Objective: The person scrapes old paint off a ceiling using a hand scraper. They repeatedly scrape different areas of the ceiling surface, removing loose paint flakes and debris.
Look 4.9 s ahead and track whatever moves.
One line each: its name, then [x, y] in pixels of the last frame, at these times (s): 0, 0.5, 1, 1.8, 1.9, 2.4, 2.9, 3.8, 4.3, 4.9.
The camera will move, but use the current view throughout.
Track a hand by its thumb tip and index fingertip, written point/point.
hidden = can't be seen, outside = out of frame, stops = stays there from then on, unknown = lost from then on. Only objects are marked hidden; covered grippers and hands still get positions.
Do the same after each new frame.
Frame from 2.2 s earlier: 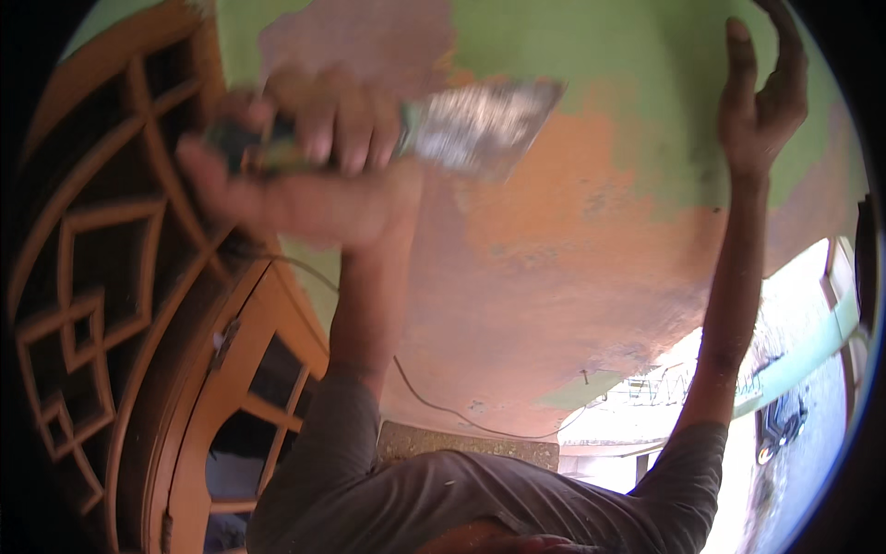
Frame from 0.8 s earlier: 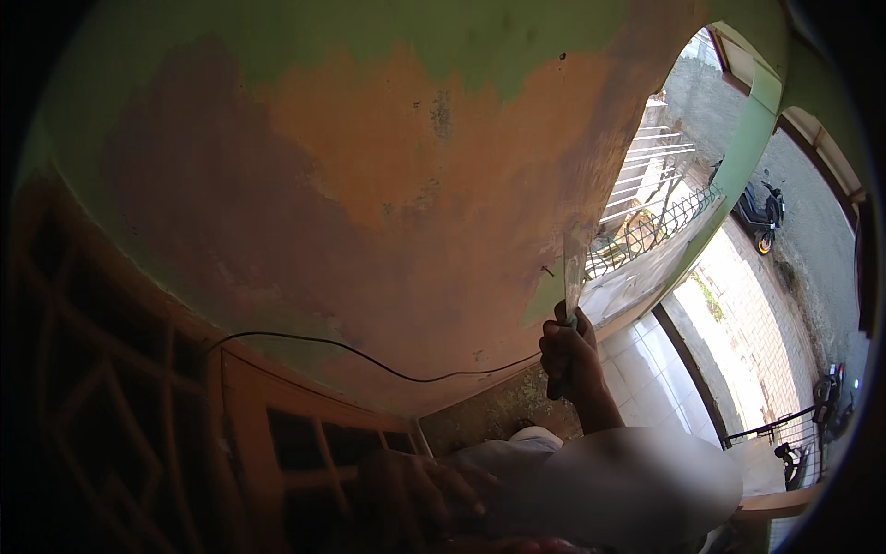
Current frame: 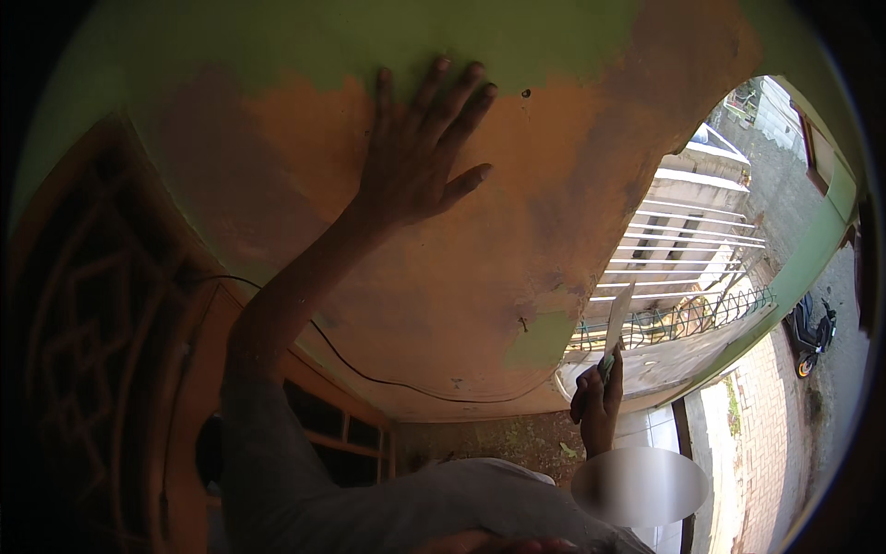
metal paint scraper with green and black handle: [612, 346] [659, 299] [704, 209] [709, 81] [710, 94] [697, 78] [683, 113] [701, 16] outside outside
left hand: [482, 156]/[479, 82] [495, 69]/outside outside unknown
right hand: [597, 373]/[614, 343] [652, 336]/[676, 301] [707, 250]/[709, 217] [725, 124]/[716, 93] [721, 128]/[712, 95] [716, 125]/[706, 88] [702, 146]/[693, 121] [719, 51]/[708, 24] [735, 12]/outside outside

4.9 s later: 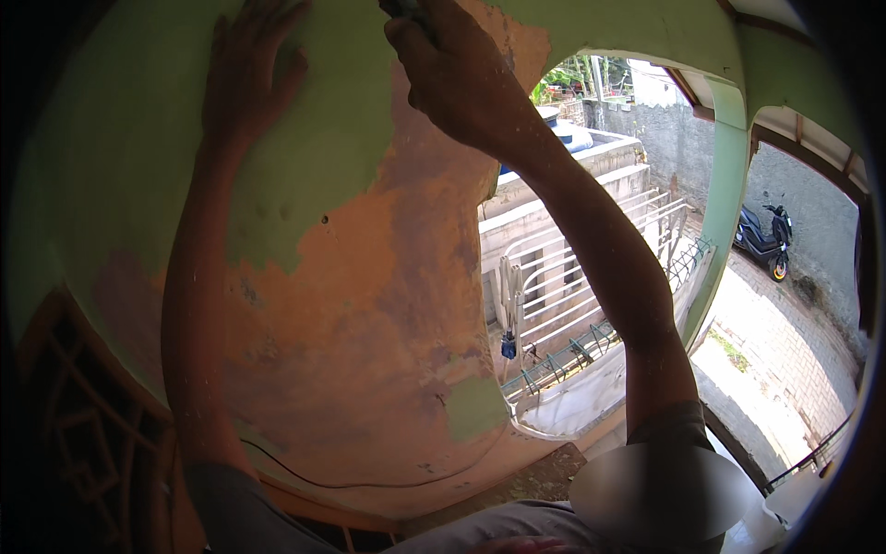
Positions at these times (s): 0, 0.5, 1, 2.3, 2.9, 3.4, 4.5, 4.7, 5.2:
metal paint scraper with green and black handle: [401, 7] [620, 102] [549, 71] [509, 47] [481, 26] hidden [458, 19] [498, 55] [581, 154]
left hand: [293, 49]/[305, 0] [344, 31]/outside outside outside [428, 47]/outside [469, 13]/outside [461, 0]/outside outside outside
right hand: [407, 23]/outside [637, 132]/[637, 99] [561, 97]/[544, 73] [547, 55]/[529, 46] [510, 36]/[493, 35] [513, 24]/[485, 19] [492, 20]/[476, 15] outside outside

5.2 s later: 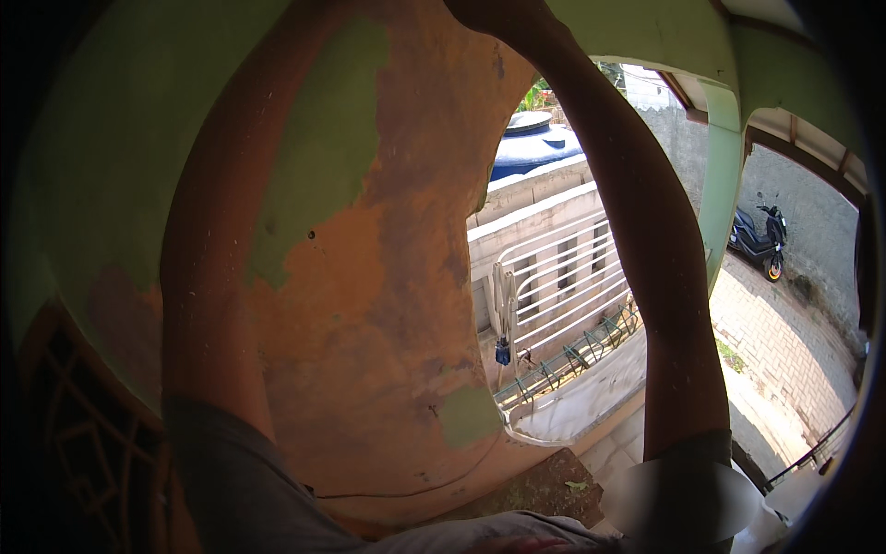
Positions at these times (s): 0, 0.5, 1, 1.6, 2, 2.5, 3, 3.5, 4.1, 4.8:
metal paint scraper with green and black handle: [568, 169] [617, 251] [578, 333] [540, 397] [540, 410] [506, 371] [535, 285] [513, 253] [497, 112] [457, 130]
left hand: outside outside [638, 379]/[677, 316] [231, 514]/outside [159, 453]/[205, 521] [267, 471]/[353, 465] [191, 162]/[174, 108] [261, 68]/[255, 15] [328, 100]/[355, 38] [449, 490]/[477, 467]
right hand: outside [611, 275]/[607, 246] [564, 371]/[587, 343] [554, 386]/[540, 384] [522, 417]/[534, 399] [501, 380]/[501, 358] [496, 329]/[495, 317] [519, 287]/[522, 245] [534, 151]/[509, 114] [472, 139]/[475, 114]

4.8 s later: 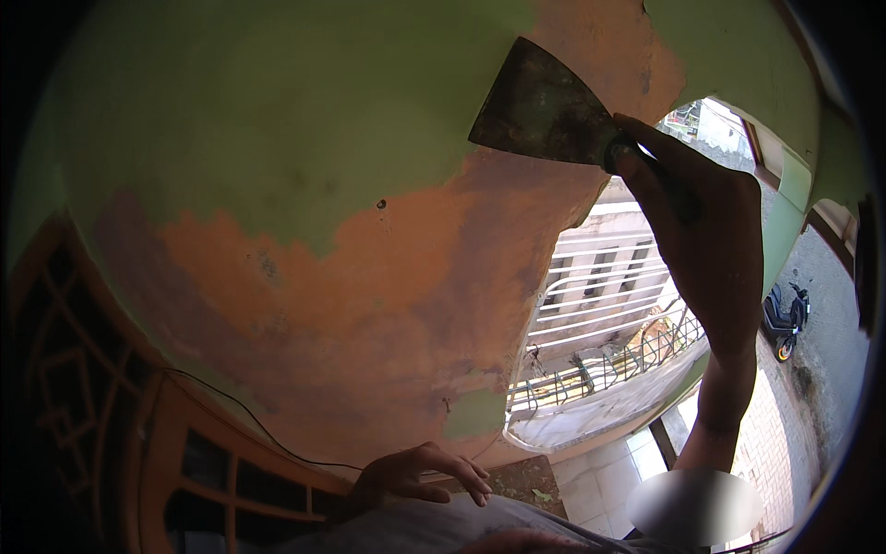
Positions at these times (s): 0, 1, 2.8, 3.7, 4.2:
metal paint scraper with green and black handle: [604, 141] [592, 363] [620, 376] [556, 417] [687, 277]
left hand: [456, 505]/[490, 487] [461, 471]/[480, 451] outside/[252, 492] [461, 535]/[534, 530] [259, 165]/[266, 88]
right hand: [625, 162]/[624, 129] [600, 388]/[592, 368] [610, 412]/[626, 384] [551, 428]/[562, 408] [695, 251]/[701, 235]

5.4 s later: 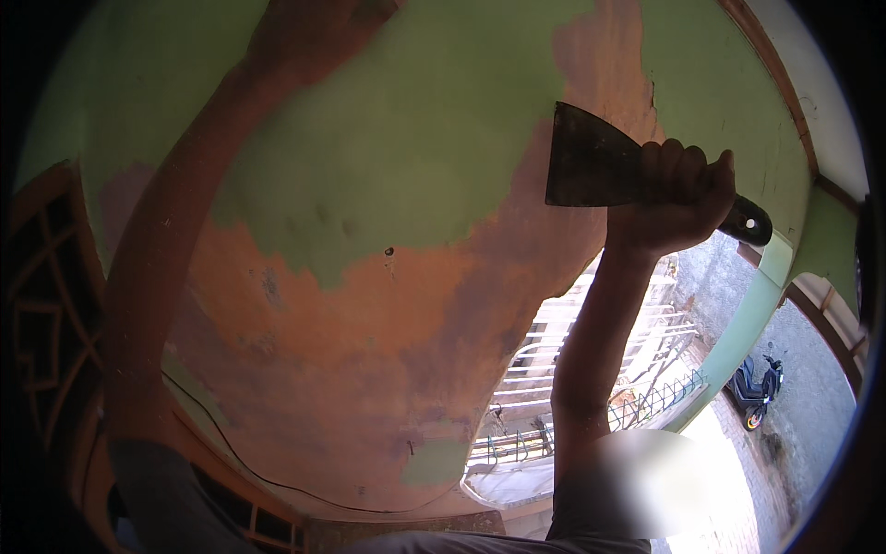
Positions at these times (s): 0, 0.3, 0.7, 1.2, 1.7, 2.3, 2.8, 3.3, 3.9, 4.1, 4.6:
metal paint scraper with green and black handle: [645, 175] [640, 170] [675, 189] [651, 188] [631, 196] [645, 207] [619, 264] [554, 325] [597, 147] [586, 146] [626, 163]
right hand: [744, 171]/[713, 219] [736, 146]/[711, 200] [748, 167]/[717, 221] [726, 150]/[703, 205] [727, 162]/[699, 219] [717, 163]/[689, 225] [691, 234]/[664, 280] [572, 400]/[557, 352] [527, 166]/[554, 127] [539, 155]/[558, 130] [583, 164]/[591, 145]

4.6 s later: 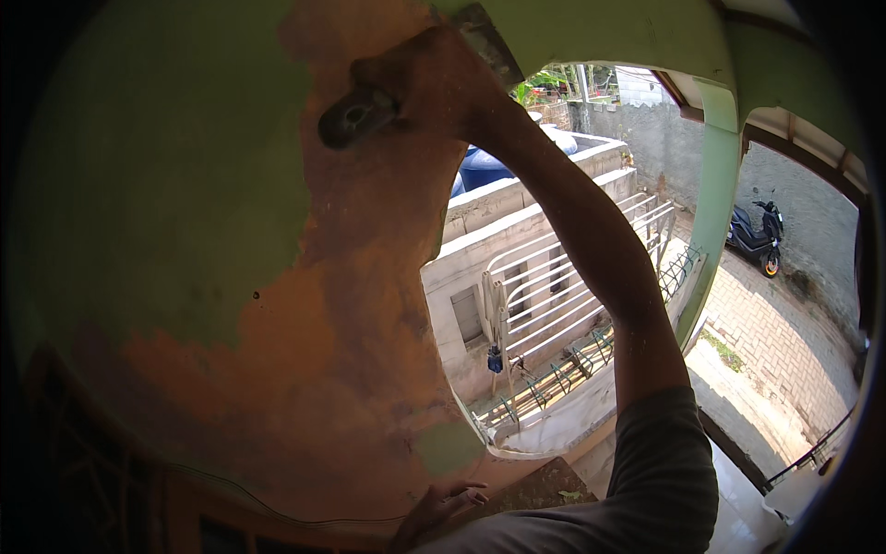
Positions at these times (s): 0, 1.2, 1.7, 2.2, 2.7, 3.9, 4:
metal paint scraper with green and black handle: [422, 80] [448, 209] [476, 171] [474, 149] [470, 152] [452, 176] [445, 183]
left hand: [471, 493]/[482, 487] [476, 493]/[484, 485] [481, 492]/[487, 482] [489, 487]/[496, 474] [282, 141]/[291, 80] outside outside
right hand: [378, 109]/[372, 87] [393, 227]/[409, 217] [425, 203]/[444, 190] [415, 191]/[434, 173] [408, 188]/[415, 171] [411, 199]/[409, 177] [413, 189]/[411, 166]

